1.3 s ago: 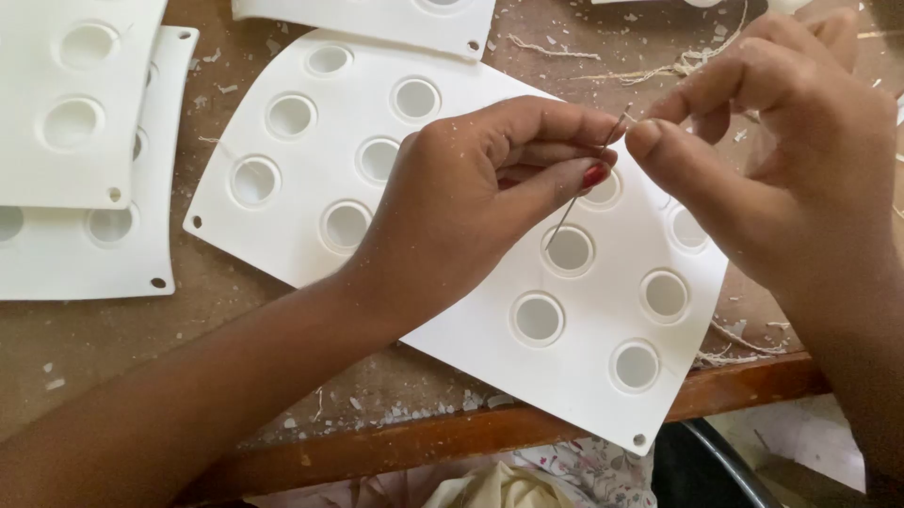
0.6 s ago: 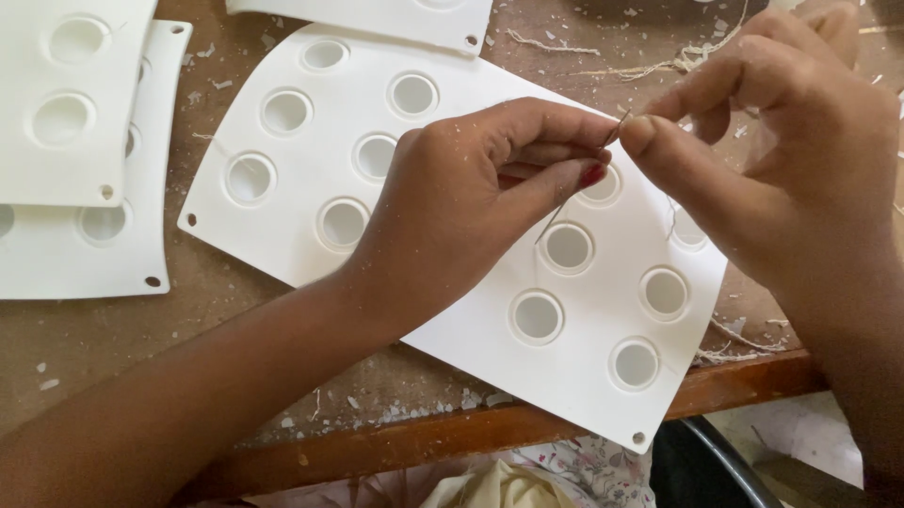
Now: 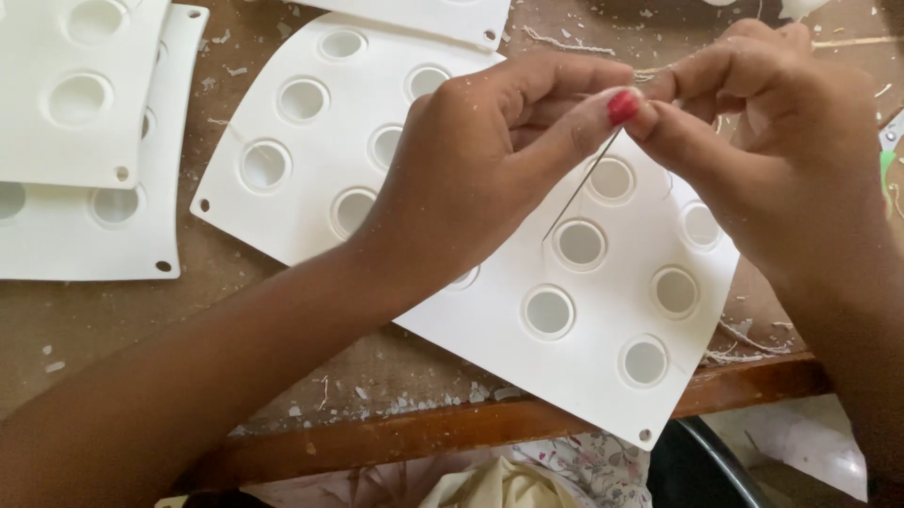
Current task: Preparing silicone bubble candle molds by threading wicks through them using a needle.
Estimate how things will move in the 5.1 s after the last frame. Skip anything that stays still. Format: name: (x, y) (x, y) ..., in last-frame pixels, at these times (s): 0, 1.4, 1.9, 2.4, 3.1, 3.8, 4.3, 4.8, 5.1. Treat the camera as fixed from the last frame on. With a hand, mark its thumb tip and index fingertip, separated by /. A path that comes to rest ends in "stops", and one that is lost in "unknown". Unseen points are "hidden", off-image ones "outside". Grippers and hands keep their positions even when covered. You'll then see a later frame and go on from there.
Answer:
white silicone bubble mold: (480, 223) (480, 223) (492, 216) (615, 59) (659, 44) (593, 6) (582, 9) (626, 15) (620, 40)
long metal needle: (593, 169) hidden hidden hidden (651, 206) (678, 222) (658, 192) (657, 209) (662, 217)
thin wick strand: (664, 162) (642, 94) hidden hidden (695, 317) (738, 316) (743, 320) (749, 325) (748, 325)
left hand: (614, 116)/(624, 78) (574, 88)/(577, 86) (503, 373)/(558, 275) (600, 11)/(586, 3) (645, 68)/(599, 40) (604, 30)/(534, 2) (576, 65)/outside (587, 74)/(574, 8) (630, 128)/(582, 21)

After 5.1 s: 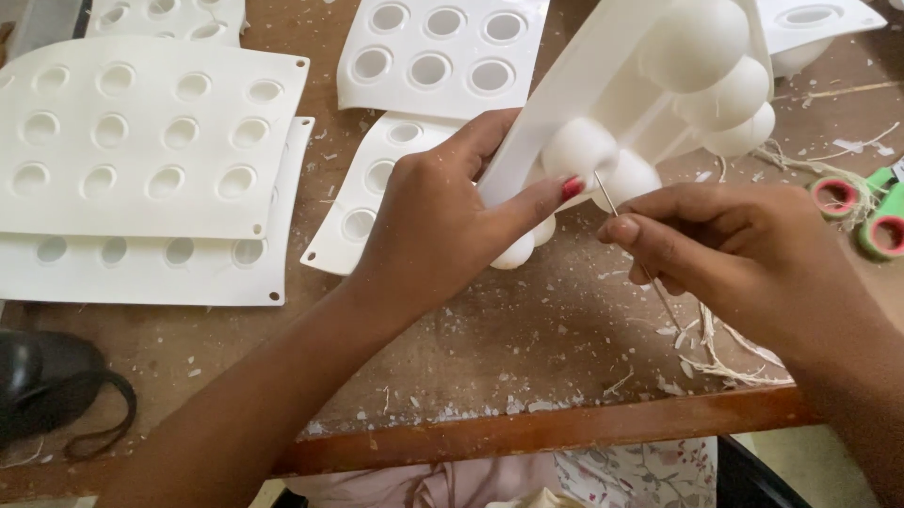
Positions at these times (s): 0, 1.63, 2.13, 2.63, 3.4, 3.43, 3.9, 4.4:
white silicone bubble mold: (579, 127) (514, 194) (497, 196) (519, 209) (537, 207) (538, 206) (538, 203) (579, 170)
long metal needle: (638, 254) (609, 168) (658, 222) (653, 166) (676, 139) (674, 139) (723, 75) hidden
thin wick strand: (685, 334) (568, 281) (566, 292) (602, 271) (621, 206) (620, 206) (644, 159) hidden
left hand: (572, 190)/(539, 122) (564, 201)/(595, 179) (588, 211)/(598, 186) (590, 233)/(608, 203) (600, 245)/(611, 216) (599, 244)/(610, 215) (595, 233)/(606, 213) (633, 189)/(616, 162)

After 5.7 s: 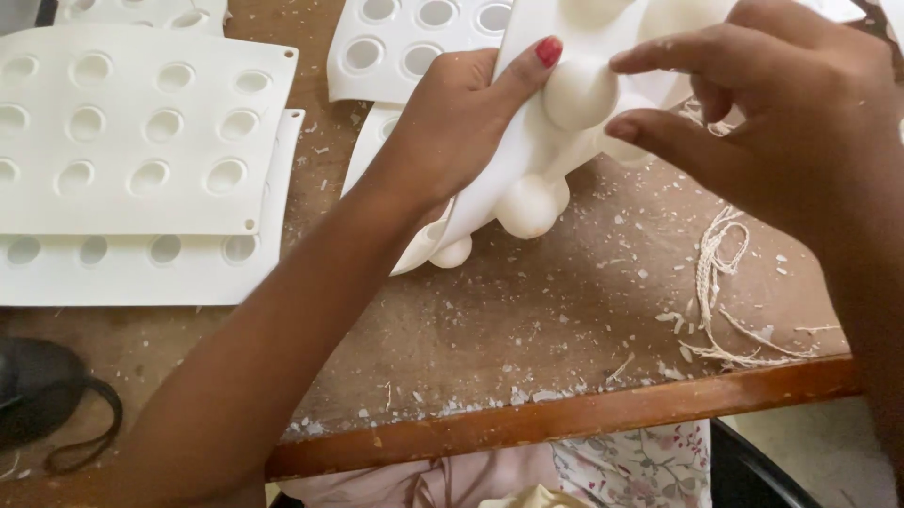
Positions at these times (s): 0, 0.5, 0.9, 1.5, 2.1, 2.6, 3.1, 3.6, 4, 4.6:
white silicone bubble mold: (537, 127) (486, 98) (459, 116) (534, 172) (478, 194) (496, 185) stops
long metal needle: hidden hidden hidden hidden hidden (740, 184) (641, 221) (651, 231) (641, 243) (798, 253)
bundle of cotton string: (718, 282) (718, 282) (718, 282) (718, 282) (718, 282) (718, 282) (718, 282) (798, 257) (812, 252) (805, 291)
left hand: (553, 49)/(564, 91) outside/(526, 20) (501, 17)/(497, 44) (521, 37)/(508, 61) (411, 147)/(441, 88) (656, 213)/(634, 162) (623, 249)/(651, 221) (645, 260)/(669, 233) (633, 253)/(647, 204) (846, 243)/(834, 205)
right hand: (633, 102)/(651, 56) (682, 57)/(716, 32) (623, 81)/(592, 63) (630, 251)/(622, 284) (639, 269)/(631, 304) (737, 94)/(644, 30) unknown

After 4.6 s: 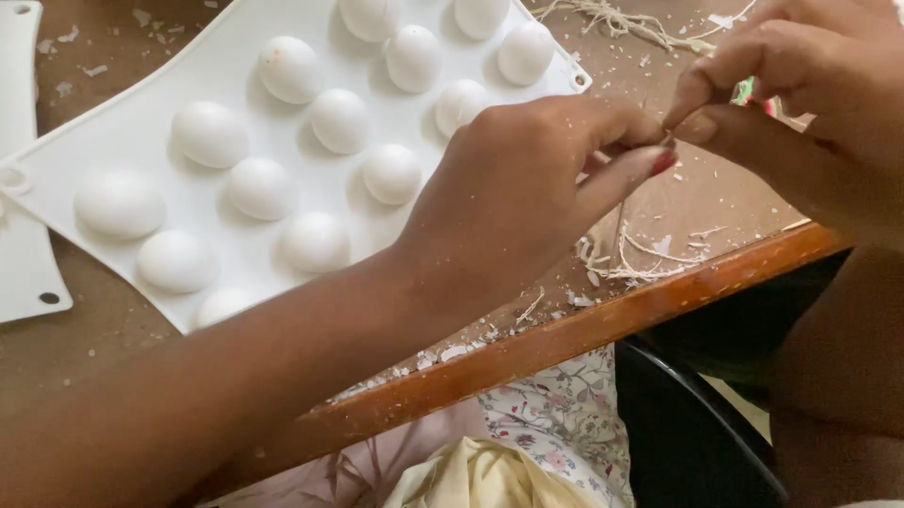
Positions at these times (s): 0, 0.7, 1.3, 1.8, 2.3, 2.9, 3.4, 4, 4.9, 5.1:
long metal needle: (626, 190) (578, 181) (566, 169) (544, 162) (520, 154) (440, 198) (459, 206) (462, 222) (428, 215) (421, 209)
bundle of cotton string: (629, 247) (604, 251) (618, 235) (640, 256) (614, 292) stops
thin wick strand: hidden hidden (674, 126) (625, 121) (546, 112) (560, 101) (505, 228) (519, 184) (477, 225) (498, 204)
left hand: (667, 174)/(653, 132) (594, 168)/(590, 155) (573, 137)/(578, 124) (598, 176)/(591, 145) (550, 169)/(535, 142) (462, 244)/(458, 202) (467, 250)/(474, 213) (505, 277)/(482, 206) (449, 244)/(436, 233) (441, 243)/(428, 234)
right hand: (689, 125)/(689, 98) (625, 156)/(640, 131) (748, 76)/(738, 80) (782, 15)/(767, 18) (566, 78)/(552, 90) (579, 93)/(569, 92) (530, 227)/(524, 232) (531, 165)/(510, 186) (495, 227)/(489, 186) (518, 214)/(520, 183)

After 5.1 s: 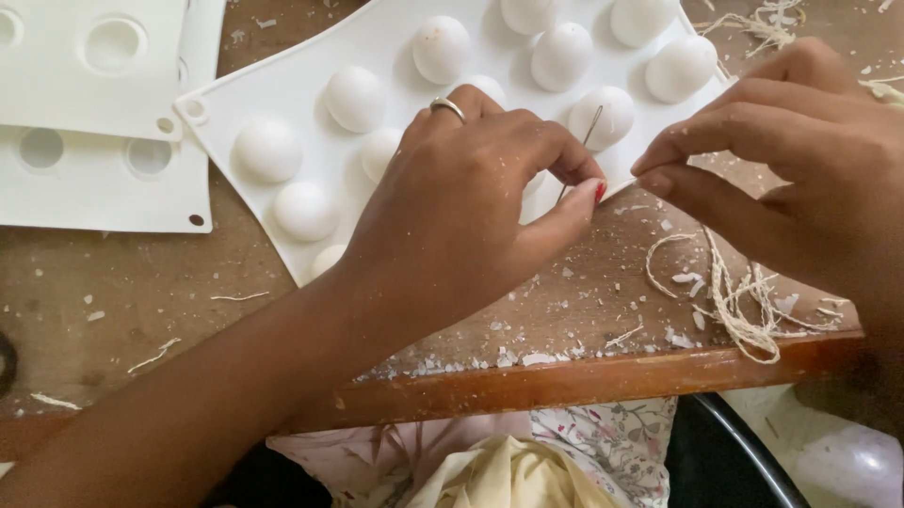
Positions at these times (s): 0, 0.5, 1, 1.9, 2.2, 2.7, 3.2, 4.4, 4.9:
long metal needle: (576, 162) (587, 151) (570, 149) (581, 163) (561, 139) (587, 128) (591, 141) (608, 166) (606, 168)
thin wick strand: (629, 183) (612, 182) (681, 124) (624, 116) (681, 79) (672, 103) (662, 128) (647, 131) (645, 126)
left hand: (588, 200)/(572, 189) (598, 188)/(577, 164) (588, 158)/(578, 108) (582, 169)/(599, 135) (568, 137)/(563, 88) (608, 151)/(608, 125) (612, 170)/(611, 130) (600, 187)/(610, 148) (597, 190)/(609, 156)
right hand: (648, 198)/(660, 168) (622, 200)/(629, 167) (681, 138)/(720, 126) (633, 128)/(661, 106) (686, 89)/(704, 76) (648, 129)/(644, 136) (667, 141)/(684, 133) (659, 154)/(704, 141) (660, 144)/(691, 124)

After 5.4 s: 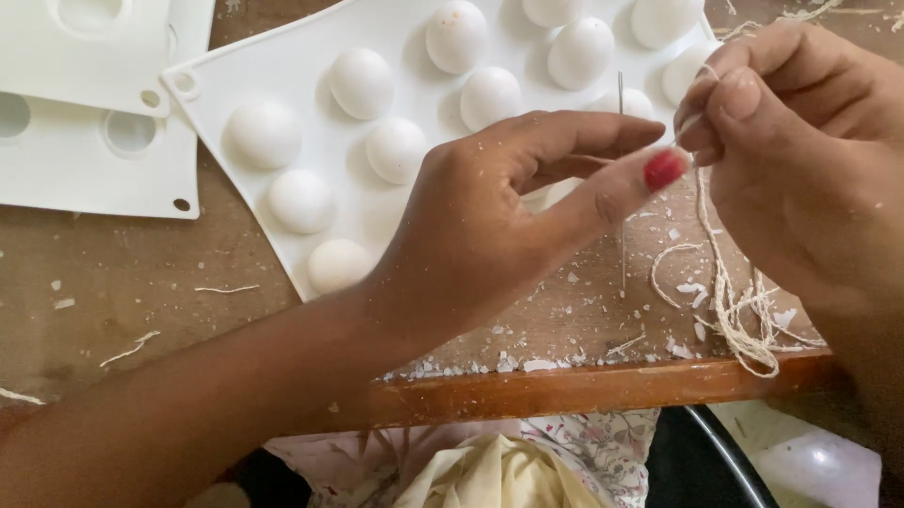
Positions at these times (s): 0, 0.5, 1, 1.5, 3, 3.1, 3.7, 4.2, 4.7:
long metal needle: (621, 183) (579, 158) (586, 132) (601, 105) (623, 188) (622, 187) (624, 167) (598, 171) (579, 182)
thin wick strand: (698, 106) (733, 52) (686, 120) (645, 180) (652, 213) (650, 213) (649, 130) (640, 112) (646, 163)
left hand: (640, 189)/(641, 146) (608, 162)/(609, 133) (556, 152)/(574, 137) (592, 159)/(609, 114) (619, 186)/(640, 155) (615, 186)/(638, 154) (616, 181)/(637, 147) (610, 159)/(613, 92) (610, 127)/(602, 99)
right hand: (743, 96)/(728, 110) (779, 67)/(767, 111) (622, 183)/(641, 120) (662, 151)/(681, 142) (670, 142)/(705, 133) (676, 145)/(712, 136) (651, 134)/(684, 119) (642, 122)/(639, 121) (653, 105)/(620, 116)

